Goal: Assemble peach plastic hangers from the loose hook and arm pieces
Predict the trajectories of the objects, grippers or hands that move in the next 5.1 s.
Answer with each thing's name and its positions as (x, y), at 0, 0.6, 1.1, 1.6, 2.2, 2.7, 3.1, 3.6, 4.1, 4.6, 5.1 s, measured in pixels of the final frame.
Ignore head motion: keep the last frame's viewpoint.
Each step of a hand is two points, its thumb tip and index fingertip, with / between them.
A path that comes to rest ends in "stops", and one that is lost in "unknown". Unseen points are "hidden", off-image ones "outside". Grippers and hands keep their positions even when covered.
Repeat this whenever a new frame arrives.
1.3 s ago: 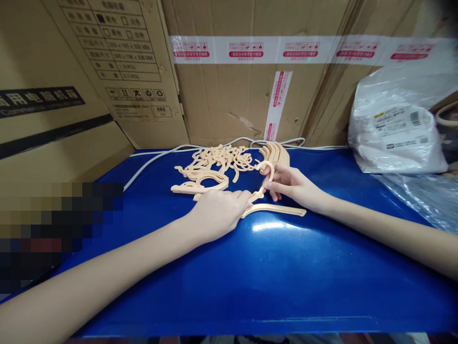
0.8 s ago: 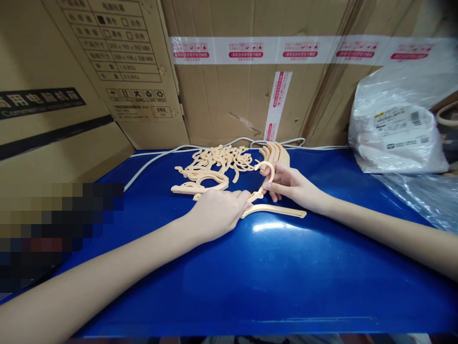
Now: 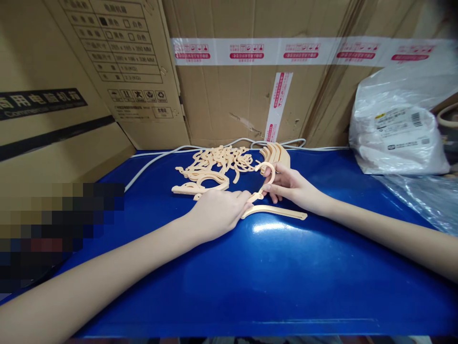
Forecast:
peach plastic hanger hook: (273, 175) (279, 167) (255, 160) (252, 162) (256, 161) (265, 172) (270, 177) (268, 179) (269, 176) (270, 176) (265, 174)
peach plastic hanger arm: (275, 210) (275, 210) (261, 207) (257, 198) (267, 195) (282, 196) stops
peach plastic hanger arm: (228, 199) (228, 195) (231, 196) (226, 205) (227, 204) (229, 213) (228, 217) (228, 216) (224, 212) (222, 209) (230, 211)
left hand: (249, 203)/(240, 204) (248, 196)/(244, 193) (251, 190)/(250, 188) (252, 190)/(250, 186) (251, 185)/(253, 183) (260, 197)/(261, 196) (261, 203)/(260, 200) (264, 205)/(254, 205) (263, 204)/(253, 204) (259, 202)/(253, 203) (264, 202)/(252, 202)
right hand: (263, 188)/(265, 178) (263, 192)/(264, 189) (259, 213)/(254, 210) (261, 201)/(254, 198) (266, 191)/(260, 190) (260, 207)/(265, 202) (259, 208)/(264, 202) stops

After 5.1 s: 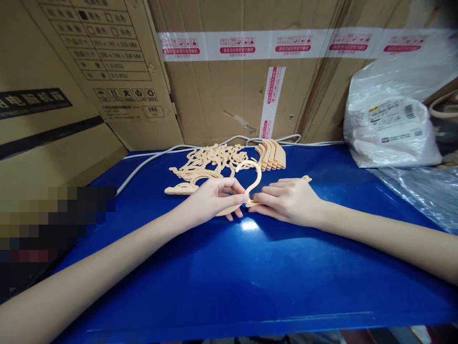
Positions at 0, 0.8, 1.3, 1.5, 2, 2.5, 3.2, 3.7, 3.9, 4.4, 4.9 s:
peach plastic hanger arm: (278, 195) (276, 196) (276, 195) (276, 195) (276, 194) (279, 196) (277, 196) (277, 196) (277, 196) (276, 196) (268, 204)
left hand: (257, 201)/(246, 201) (251, 202)/(251, 204) (256, 205)/(252, 208) (256, 205)/(252, 208) (257, 206)/(254, 209) (253, 205)/(252, 210) (252, 200)/(254, 203) (251, 200)/(255, 203) (252, 199)/(254, 204) (256, 201)/(251, 211) (251, 198)/(247, 206)
right hand: (252, 210)/(260, 203) (252, 211)/(262, 202) (251, 211)/(261, 203) (251, 211)/(260, 203) (251, 210)/(259, 203) (252, 213)/(263, 206) (253, 210)/(265, 206) (252, 210)/(264, 206) (252, 210)/(264, 206) (251, 211)/(264, 207) (255, 201)/(258, 195)

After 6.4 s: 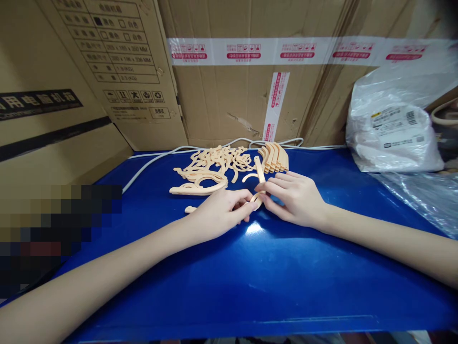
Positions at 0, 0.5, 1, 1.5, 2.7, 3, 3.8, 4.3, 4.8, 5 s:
peach plastic hanger hook: (252, 176) (251, 177) (249, 180) (249, 184) (264, 188) (265, 189) (269, 182) (273, 178) (274, 175) (275, 175)
peach plastic hanger arm: (260, 175) (259, 175) (255, 177) (257, 175) (262, 178) (262, 182) (256, 183) (272, 176) (278, 166) (278, 166)
peach plastic hanger arm: (228, 211) (229, 212) (245, 217) (250, 216) (262, 206) (262, 206) (258, 207) (259, 202) (262, 201) (262, 201)
left hand: (261, 203)/(251, 215) (261, 207)/(251, 218) (260, 223)/(249, 222) (256, 219)/(246, 218) (253, 208)/(251, 206) (252, 209)/(250, 207) (244, 189)/(241, 186) (218, 155)/(206, 160) (224, 158)/(209, 158) (225, 152)/(213, 153)
right hand: (261, 197)/(260, 195) (261, 197)/(260, 196) (265, 198)/(264, 200) (271, 195)/(267, 196) (277, 185)/(269, 183) (274, 185)/(269, 183) (256, 207)/(256, 198) (259, 208)/(260, 204) (263, 206)/(262, 202) (263, 205)/(262, 200)

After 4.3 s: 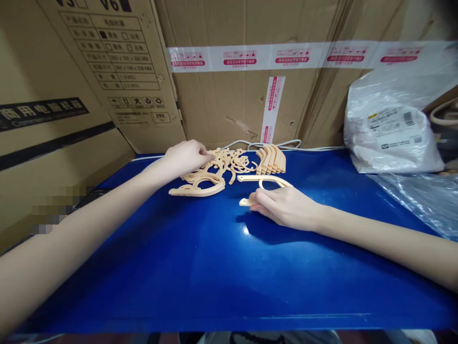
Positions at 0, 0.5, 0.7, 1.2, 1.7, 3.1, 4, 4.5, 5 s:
peach plastic hanger arm: (265, 178) (270, 168) (270, 168) (273, 167) (265, 174) stops
peach plastic hanger arm: (252, 203) (255, 202) (255, 202) (257, 195) (254, 199) (264, 215) (257, 201) stops
small peach plastic clip piece: hidden hidden hidden (230, 123) (232, 189) (249, 219) (231, 201) (239, 197) (238, 201)
left hand: (214, 158)/(204, 163) (221, 160)/(207, 160) (222, 154)/(211, 156) (241, 121)/(236, 134) (236, 187)/(229, 195) (258, 225)/(245, 228) (243, 201)/(223, 205) (239, 199)/(228, 208) (245, 211)/(229, 213)
right hand: (252, 209)/(254, 205) (254, 207)/(255, 202) (254, 206)/(255, 201) (256, 201)/(250, 196) (251, 204)/(246, 202) (258, 223)/(265, 216) (253, 208)/(258, 208) stops

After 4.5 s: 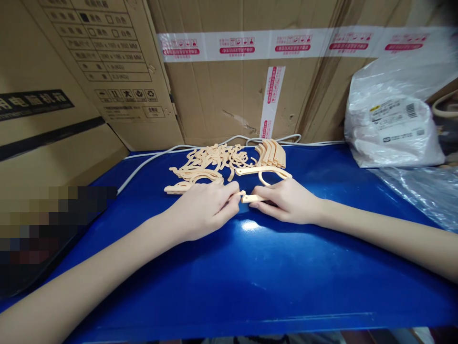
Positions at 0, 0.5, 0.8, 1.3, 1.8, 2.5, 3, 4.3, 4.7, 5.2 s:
left hand: (239, 197)/(228, 207) (246, 209)/(229, 211) (243, 205)/(229, 206) (232, 200)/(227, 205) (243, 206)/(229, 206) (242, 204)/(228, 205) (237, 203)/(228, 205) (245, 205)/(229, 208) stops

